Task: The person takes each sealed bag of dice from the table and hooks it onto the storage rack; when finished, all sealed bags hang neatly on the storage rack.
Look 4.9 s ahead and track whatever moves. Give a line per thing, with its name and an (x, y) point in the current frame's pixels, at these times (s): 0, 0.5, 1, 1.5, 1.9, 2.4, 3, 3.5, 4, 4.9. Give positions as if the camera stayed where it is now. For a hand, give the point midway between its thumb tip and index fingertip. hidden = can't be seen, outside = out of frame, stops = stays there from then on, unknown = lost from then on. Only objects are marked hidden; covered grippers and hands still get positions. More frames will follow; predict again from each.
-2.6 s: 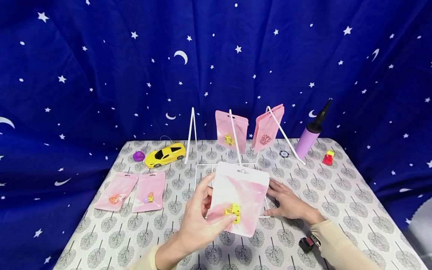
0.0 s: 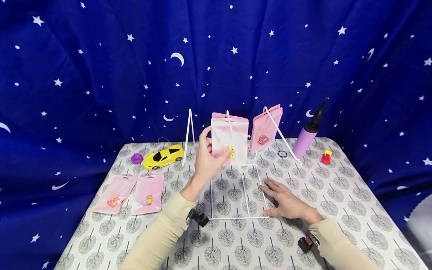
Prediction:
left hand: (229, 139) (228, 136) (226, 139) (221, 153) (207, 165) (171, 180) (152, 190) (149, 194) (148, 195) (142, 194)

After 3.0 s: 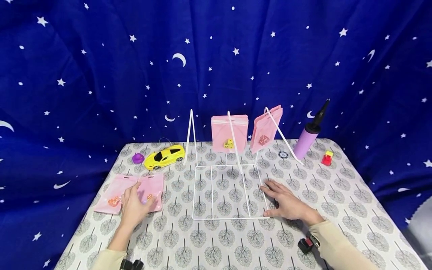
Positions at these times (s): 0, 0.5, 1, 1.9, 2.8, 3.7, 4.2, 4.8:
pink sealed bag with multicolored dice: (150, 192) (150, 193) (148, 193) (146, 193) (150, 187) (154, 191) (168, 195) (179, 192)
left hand: (153, 190) (150, 193) (149, 195) (143, 194) (148, 187) (151, 190) (164, 197) (174, 193)

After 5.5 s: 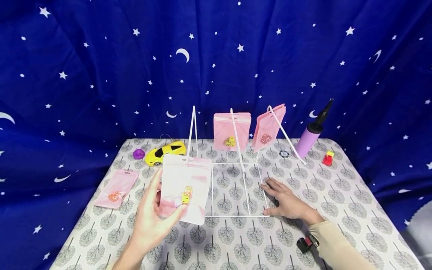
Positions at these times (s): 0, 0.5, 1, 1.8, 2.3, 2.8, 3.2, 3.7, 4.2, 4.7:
pink sealed bag with multicolored dice: (186, 189) (187, 183) (190, 169) (193, 141) (194, 131) (194, 130) stops
left hand: (180, 188) (184, 180) (188, 166) (193, 141) (195, 130) (194, 130) (198, 140) (192, 148) (170, 160) (143, 170)

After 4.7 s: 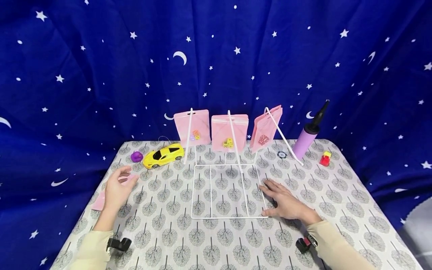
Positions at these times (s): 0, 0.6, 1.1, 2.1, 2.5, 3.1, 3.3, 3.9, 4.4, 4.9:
pink sealed bag with orange dice: (111, 193) (115, 193) (117, 192) (117, 195) (114, 195) (116, 196) (121, 196) (139, 196) (158, 200) (169, 189)
left hand: (141, 172) (119, 185) (120, 190) (117, 192) (115, 192) (115, 192) (120, 192) (139, 191) (155, 196) (165, 186)

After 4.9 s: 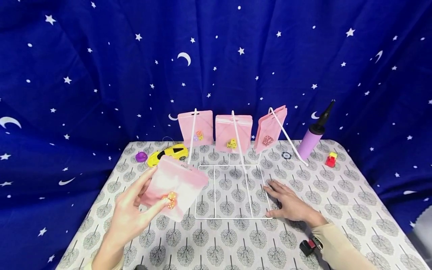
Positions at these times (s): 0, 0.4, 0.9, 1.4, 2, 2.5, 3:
pink sealed bag with orange dice: (173, 188) (175, 185) (176, 187) (177, 187) (188, 176) (194, 143) (195, 133)
left hand: (169, 186) (171, 183) (172, 185) (174, 185) (185, 172) (192, 141) (196, 133)

